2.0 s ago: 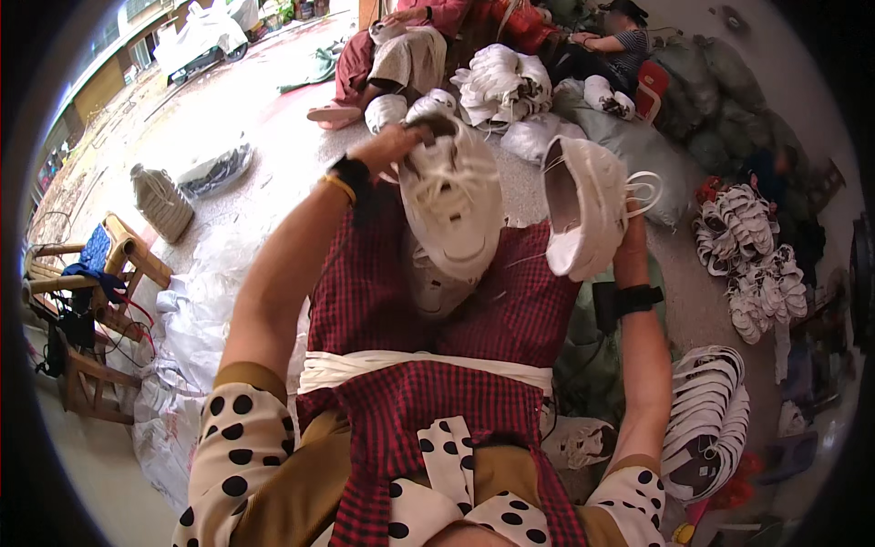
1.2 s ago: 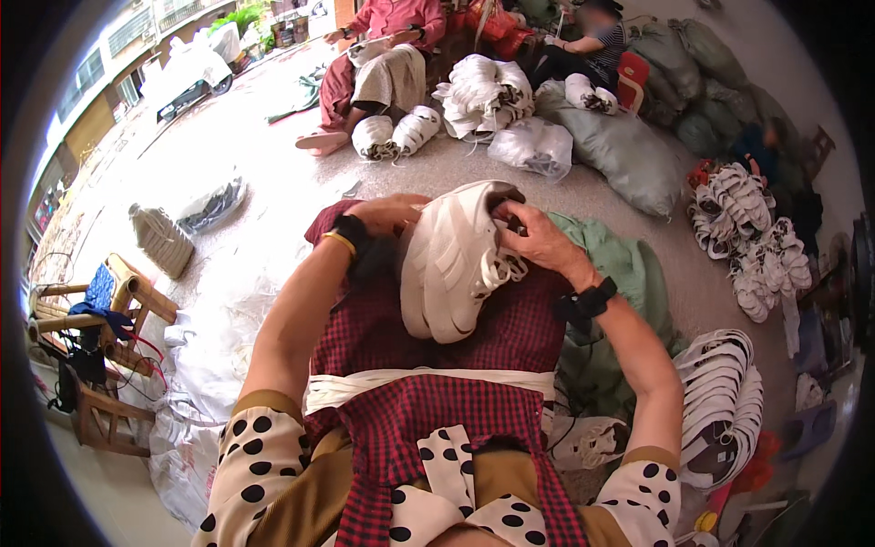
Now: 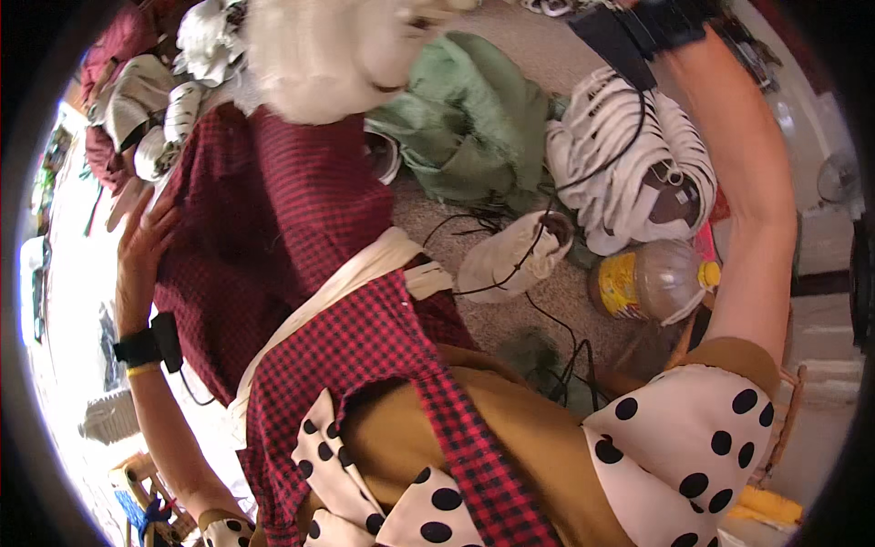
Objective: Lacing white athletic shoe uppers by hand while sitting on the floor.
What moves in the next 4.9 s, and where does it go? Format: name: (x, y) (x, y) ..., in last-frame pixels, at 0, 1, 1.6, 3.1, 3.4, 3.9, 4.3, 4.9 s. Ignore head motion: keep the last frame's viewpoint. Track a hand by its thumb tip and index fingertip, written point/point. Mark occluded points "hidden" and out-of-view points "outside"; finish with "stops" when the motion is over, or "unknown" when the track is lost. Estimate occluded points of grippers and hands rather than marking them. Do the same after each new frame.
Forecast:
white laced shoe upper: (349, 48) (558, 234) (534, 241) (500, 274) stops
white laced shoe upper: (290, 66) (503, 267) (485, 267) hidden hidden hidden hidden hidden
stack of white shoe uppers with dark tongue loops: hidden (369, 158) (369, 158) (369, 158) (369, 158) (308, 152) (214, 53) (96, 251)
left hand: (136, 214)/(146, 188) (193, 240)/(186, 204) (203, 237)/(190, 193) (220, 253)/(197, 210) (234, 262)/(216, 217) (237, 258)/(229, 220) (152, 187)/(165, 175) (117, 271)/(137, 231)
right hand: outside (581, 240)/(579, 231) (562, 228)/(571, 202) (332, 142)/(332, 128) (279, 154)/(288, 110) (347, 137)/(363, 115) (272, 37)/(276, 16) (235, 137)/(222, 151)

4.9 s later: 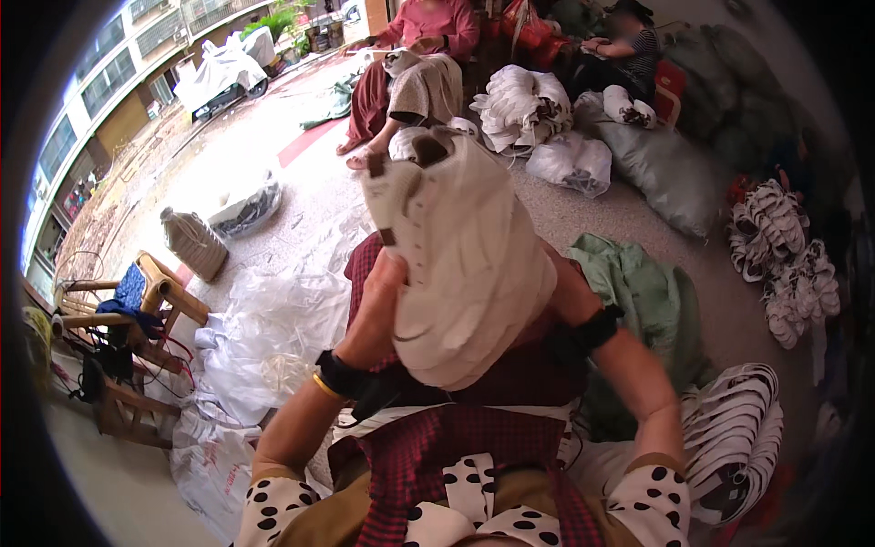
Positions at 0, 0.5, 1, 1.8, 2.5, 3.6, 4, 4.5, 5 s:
stack of white shoe uppers with dark tongue loops: (458, 260) (460, 293) (459, 310) (452, 307) (455, 308) (470, 299) stops
left hand: (401, 250)/(421, 233) (458, 293)/(432, 250) (467, 312)/(451, 259) (450, 262)/(468, 232) (455, 266)/(465, 235) (473, 250)/(470, 213) (431, 293)/(439, 270) (458, 374)/(464, 370) (483, 387)/(489, 383)
right hand: (529, 249)/(507, 243) (518, 214)/(498, 223) (503, 245)/(507, 224) (489, 247)/(495, 229) (480, 261)/(478, 224) (501, 245)/(496, 222) (521, 310)/(522, 298) (523, 409)/(521, 396) (528, 406)/(527, 397)

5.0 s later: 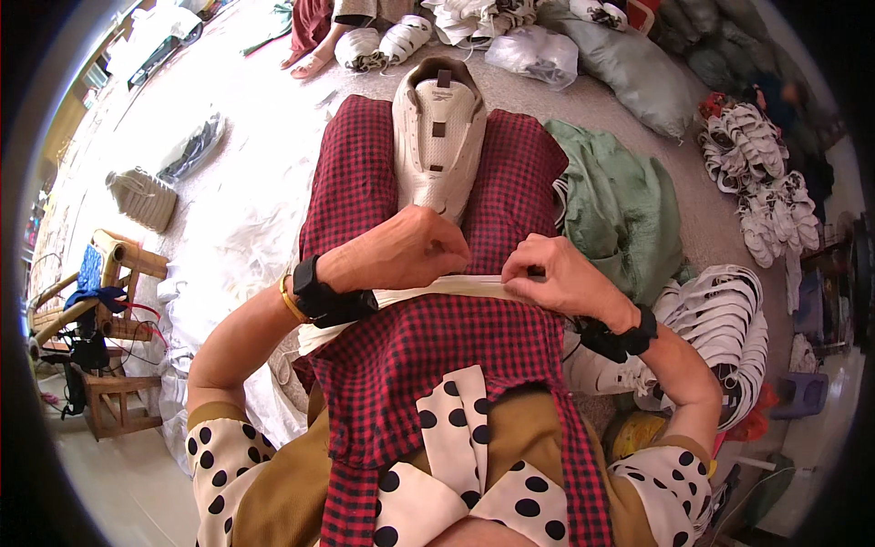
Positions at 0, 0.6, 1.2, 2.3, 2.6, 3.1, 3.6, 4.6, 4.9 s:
flat white shoelace: (485, 280) (504, 269) (480, 139) (444, 277) (442, 275) (390, 248) (424, 266) (466, 174) (470, 172)
left hand: (460, 262)/(467, 259) (484, 277)/(482, 272) (310, 139)/(325, 174) (465, 206)/(458, 207) (408, 223)/(400, 227) (338, 202)/(340, 199) (434, 209)/(431, 213) (418, 179)/(414, 178) (418, 179)/(413, 178)
right hand: (513, 284)/(510, 274) (520, 252)/(515, 256) (644, 170)/(644, 186) (478, 180)/(445, 188) (429, 221)/(426, 221) (440, 208)/(434, 207) (450, 208)/(444, 198) (456, 174)/(459, 171) (457, 171)/(460, 169)

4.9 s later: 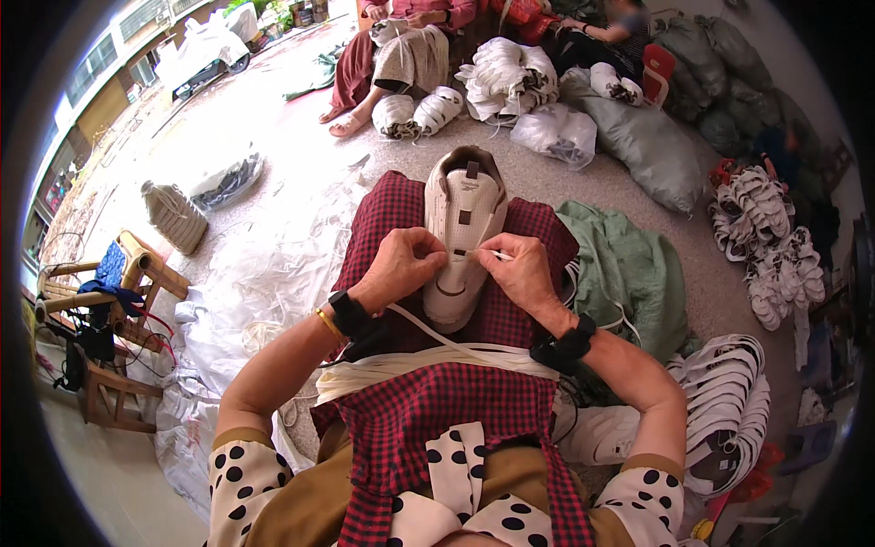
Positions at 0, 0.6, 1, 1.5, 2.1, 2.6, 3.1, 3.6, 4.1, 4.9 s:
flat white shoelace: (489, 254) (486, 257) (483, 254) (476, 251) (376, 249) (475, 254) (452, 250) (473, 253) (458, 252) (457, 253)
left hand: (442, 257)/(438, 255) (443, 256)/(439, 254) (446, 255)/(442, 255) (450, 253)/(447, 246) (125, 234)/(123, 231) (433, 259)/(436, 238) (379, 232)/(378, 235) (421, 256)/(433, 242) (242, 241)/(241, 237) (162, 281)/(155, 275)
right hand: (477, 253)/(480, 251) (474, 256)/(476, 254) (465, 258)/(478, 255) (469, 255)/(473, 250) (505, 268)/(511, 254) (508, 267)/(514, 261) (519, 265)/(522, 261) (525, 263)/(525, 261) (663, 280)/(663, 279) (746, 297)/(747, 292)

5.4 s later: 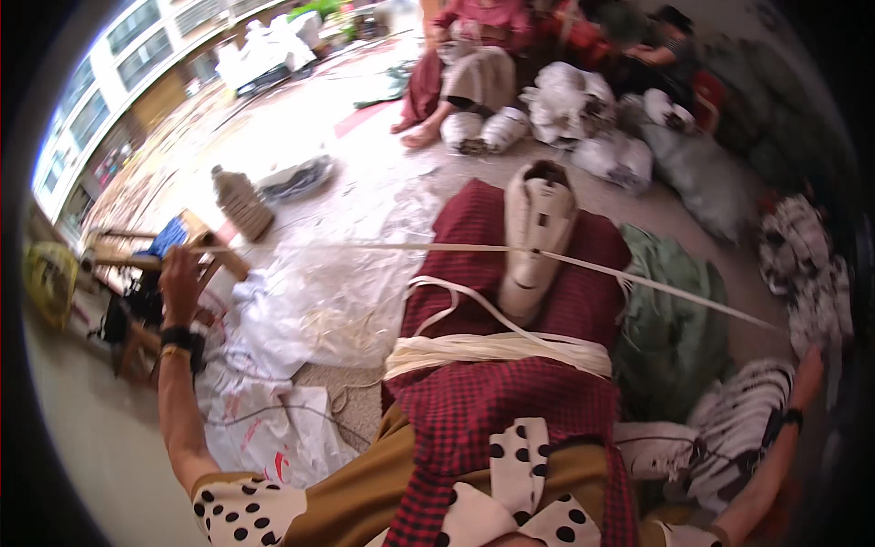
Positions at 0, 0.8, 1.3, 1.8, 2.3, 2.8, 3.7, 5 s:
left hand: (203, 262)/(197, 246) (449, 197)/(469, 185) (499, 245)/(513, 239) (498, 246)/(505, 242) (498, 247)/(507, 246) (517, 244)/(526, 234) (532, 240)/(538, 232) (543, 210)/(547, 206)
right hand: (813, 350)/(814, 347) (604, 240)/(600, 237) (557, 265)/(562, 257) (556, 258)/(567, 255) (552, 258)/(563, 254) (560, 257)/(565, 249) (574, 253)/(565, 248) (556, 205)/(557, 207)

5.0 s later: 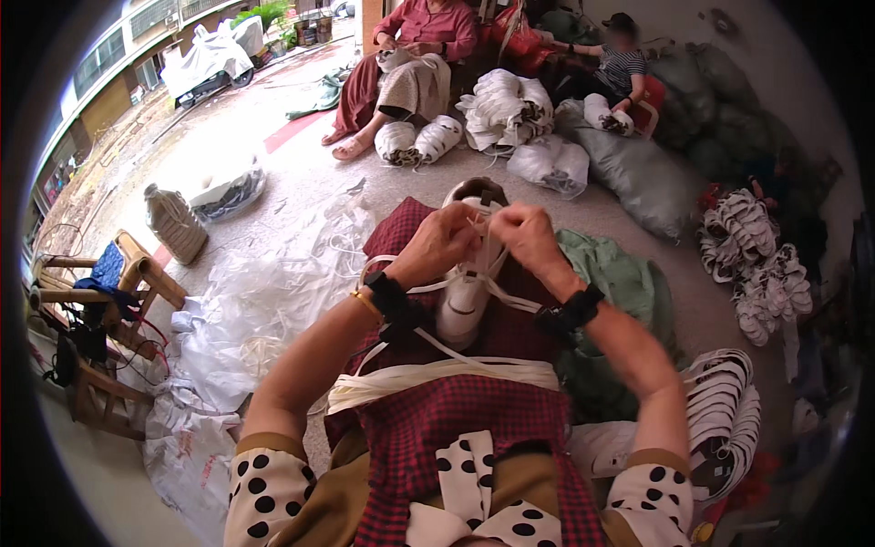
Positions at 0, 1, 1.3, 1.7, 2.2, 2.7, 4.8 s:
flat white shoelace: (469, 273) (468, 235) (448, 231) (455, 214) (462, 206) (456, 213) (479, 274)
left hand: (477, 229)/(481, 224) outside outside outside outside outside (453, 278)/(453, 268)
right hand: (490, 222)/(492, 223) (487, 241)/(483, 237) (520, 247)/(511, 243) (489, 307)/(492, 294) (503, 277)/(504, 267) (502, 304)/(495, 289) (491, 177)/(494, 194)

